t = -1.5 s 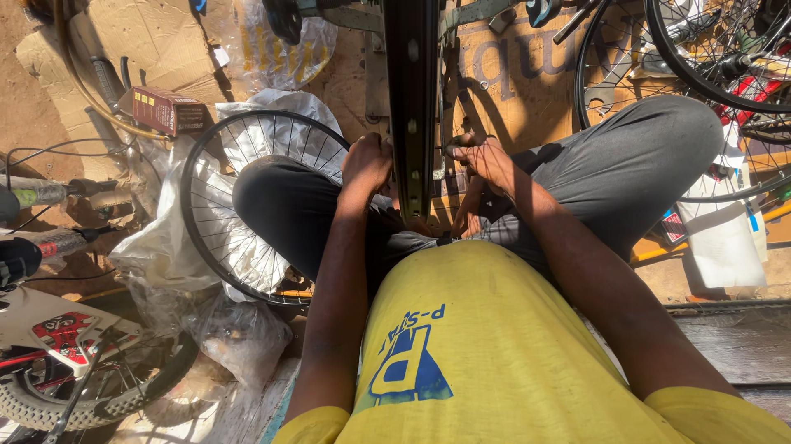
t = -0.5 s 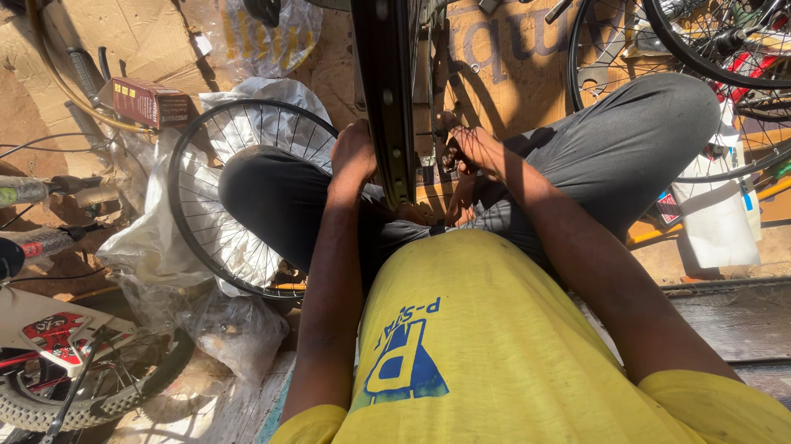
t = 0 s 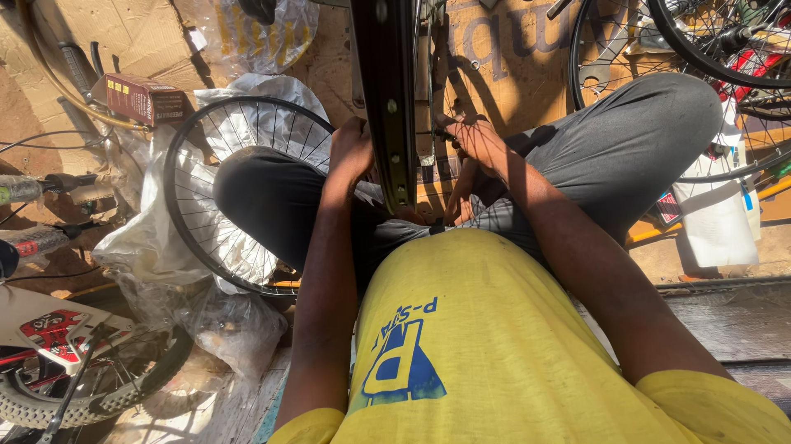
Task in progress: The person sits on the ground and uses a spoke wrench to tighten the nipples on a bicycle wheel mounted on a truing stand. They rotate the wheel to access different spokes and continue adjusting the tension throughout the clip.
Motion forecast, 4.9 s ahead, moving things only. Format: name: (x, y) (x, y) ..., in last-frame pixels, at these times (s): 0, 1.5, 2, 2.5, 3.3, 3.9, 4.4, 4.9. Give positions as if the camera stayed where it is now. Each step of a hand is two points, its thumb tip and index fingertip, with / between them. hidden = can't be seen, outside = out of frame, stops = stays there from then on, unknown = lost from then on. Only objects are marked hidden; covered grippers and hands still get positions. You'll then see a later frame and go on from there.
black spoked bicycle wheel: (392, 89) (383, 79) (378, 80) (379, 83) (388, 84) (391, 84) (366, 84) (360, 85)
small round metal spoke wrench: (445, 133) (458, 73) (452, 73) (445, 78) (439, 80) (440, 79) (412, 129) (400, 135)
left hand: (376, 117)/(367, 132) (318, 21)/(337, 12) (361, 119)/(382, 125) (394, 185)/(399, 172) (397, 183)/(400, 168) (404, 189)/(389, 183) (366, 127)/(372, 132) (389, 149)/(386, 152)
right hand: (444, 114)/(435, 116) (452, 84)/(453, 84) (446, 81)/(442, 77) (436, 81)/(440, 78) (439, 86)/(439, 66) (450, 80)/(445, 65) (417, 125)/(416, 114) (402, 128)/(391, 123)

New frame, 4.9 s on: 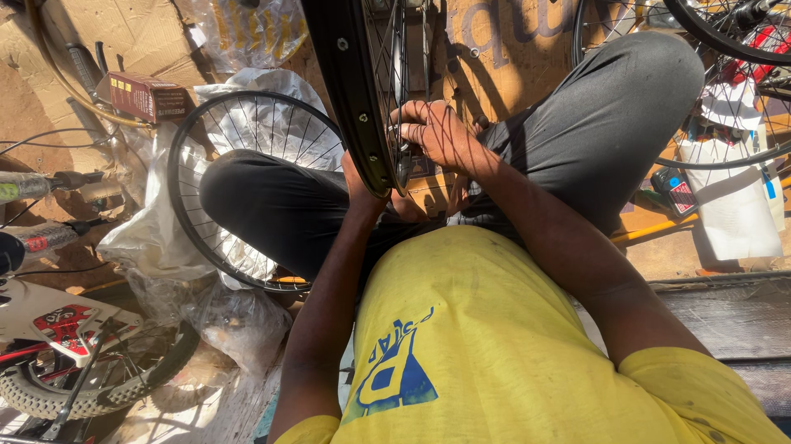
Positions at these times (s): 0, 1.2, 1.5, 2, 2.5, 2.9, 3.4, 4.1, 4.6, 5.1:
black spoked bicycle wheel: (358, 86) (357, 88) (355, 85) (367, 75) (371, 23) (377, 8) (385, 0) (381, 17) (372, 42) (367, 58)
small round metal spoke wrench: (398, 134) (396, 136) (395, 136) (403, 124) (412, 118) (420, 114) (421, 106) (423, 136) (416, 117) (418, 106)
left hand: (389, 148)/(386, 152) (390, 149)/(390, 148) (388, 149)/(389, 156) (416, 133)/(389, 136) (427, 142)/(406, 141) (403, 156)/(417, 140) (441, 142)/(424, 137) (415, 136)/(398, 125) (395, 78)/(392, 82) (399, 72)/(405, 82)
right hand: (399, 128)/(389, 123) (398, 134)/(390, 121) (395, 136)/(394, 131) (401, 118)/(390, 104) (405, 104)/(414, 113) (415, 99)/(422, 113) (414, 92)/(411, 98) (423, 143)/(417, 133) (416, 115)/(415, 105) (419, 101)/(417, 91)

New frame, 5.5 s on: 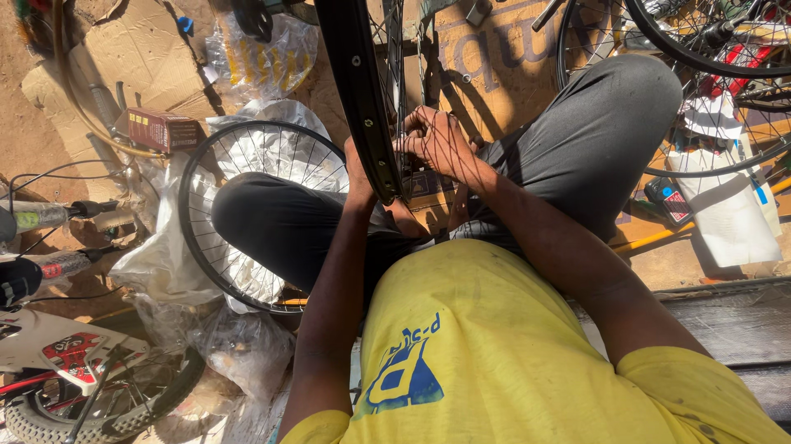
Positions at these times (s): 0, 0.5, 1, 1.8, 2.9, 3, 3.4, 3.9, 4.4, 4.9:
black spoked bicycle wheel: (363, 89) (359, 26) outside outside hidden hidden (372, 101) stops
small round metal spoke wrench: (405, 143) (404, 145) (413, 134) (407, 152) (413, 118) (428, 110) (431, 106) (430, 107) (429, 113) (426, 116)
left hand: (394, 133)/(391, 132) (391, 151)/(398, 157) (400, 160)/(401, 152) (384, 176)/(401, 156) unknown
right hand: (401, 138)/(407, 129) (402, 152)/(401, 143) (415, 125)/(413, 120) (410, 148)/(409, 140) (413, 129)/(415, 108) (426, 105)/(426, 86) (434, 104)/(431, 90) (432, 103)/(426, 94) (426, 107)/(426, 105) (427, 113)/(424, 99)

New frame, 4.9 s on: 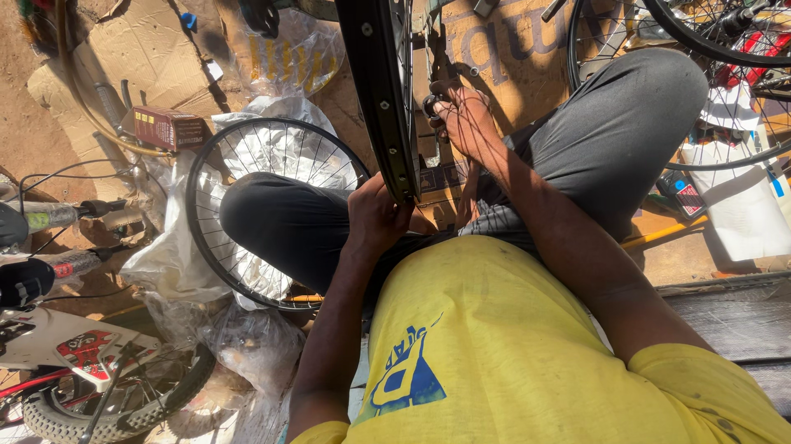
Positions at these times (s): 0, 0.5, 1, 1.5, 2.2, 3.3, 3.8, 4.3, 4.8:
black spoked bicycle wheel: (382, 89) (376, 85) (365, 89) (366, 95) (363, 96) (356, 94) (360, 9) (321, 10) outside
small round metal spoke wrench: (434, 107) (428, 110) (427, 108) (424, 115) (424, 112) (394, 153) (401, 170) (376, 83) (377, 78)
left hand: (409, 192)/(406, 188) (388, 201)/(376, 172) (396, 130)/(400, 120) (385, 126)/(393, 143) (401, 128)/(400, 146) (398, 146)/(399, 150) (399, 159)/(395, 163) (344, 115)/(343, 115) (335, 111)/(341, 102)
right hand: (436, 104)/(432, 91) (433, 109)/(432, 96) (432, 106)/(433, 93) (429, 111)/(429, 99) (429, 110)/(431, 100) (402, 152)/(400, 141) (403, 156)/(397, 146) (375, 90)/(333, 70) (358, 126)/(326, 62)

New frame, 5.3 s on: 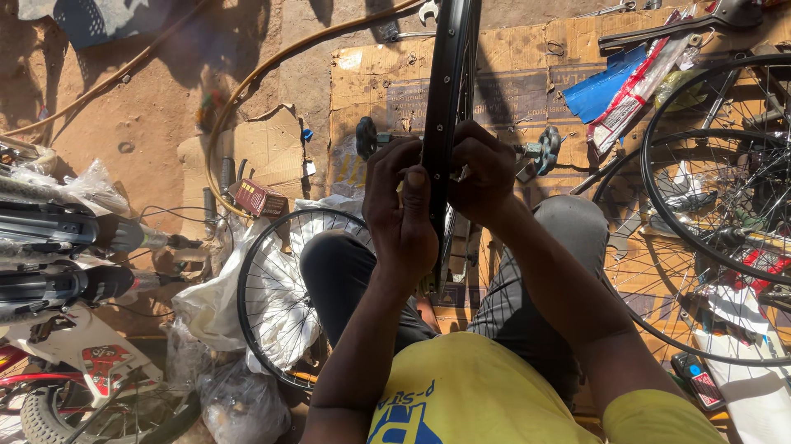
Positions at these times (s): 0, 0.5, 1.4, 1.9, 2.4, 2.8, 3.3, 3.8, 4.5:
black spoked bicycle wheel: (445, 123) (438, 124) (445, 126) (452, 111) (449, 112) (441, 113) (447, 123) (443, 131) (455, 106)
small round metal spoke wrench: (457, 174) (457, 165) (477, 140) (480, 148) (483, 156) (470, 173) (474, 171) (473, 150) (471, 123)
left hand: (419, 166)/(419, 142) (437, 169)/(418, 140) (442, 183)/(434, 156) (451, 146)/(436, 107) (450, 150)/(437, 112) (441, 151)/(428, 114) (442, 156)/(438, 121) (407, 161)/(418, 133) (447, 140)/(440, 103)
right hand: (423, 165)/(444, 161) (447, 177)/(432, 144) (467, 125)/(474, 116) (479, 145)/(462, 124) (455, 154)/(465, 141) (458, 177)/(460, 157) (438, 164)/(457, 156) (437, 180)/(435, 152) (469, 130)/(467, 109)

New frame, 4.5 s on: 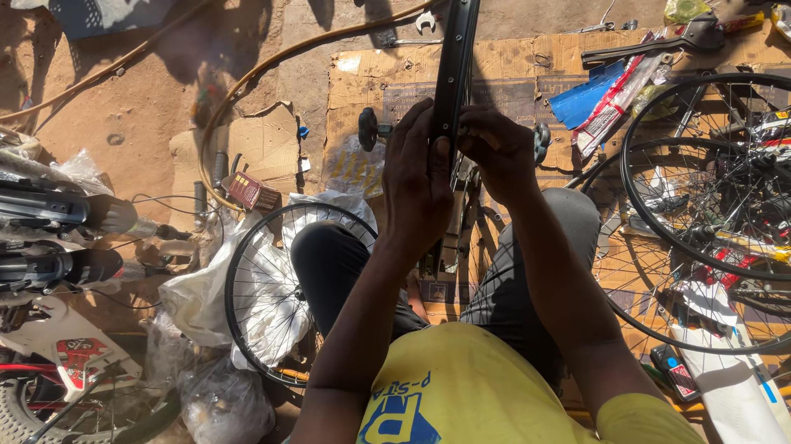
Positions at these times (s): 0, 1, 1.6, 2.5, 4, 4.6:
small round metal spoke wrench: (462, 133) (457, 171) (456, 170) hidden (465, 161) (465, 163)
right hand: (460, 140)/(459, 120) (445, 183)/(445, 159) (454, 177)/(440, 150) (451, 150)/(454, 130) (461, 165)/(443, 142) (433, 157)/(440, 143)

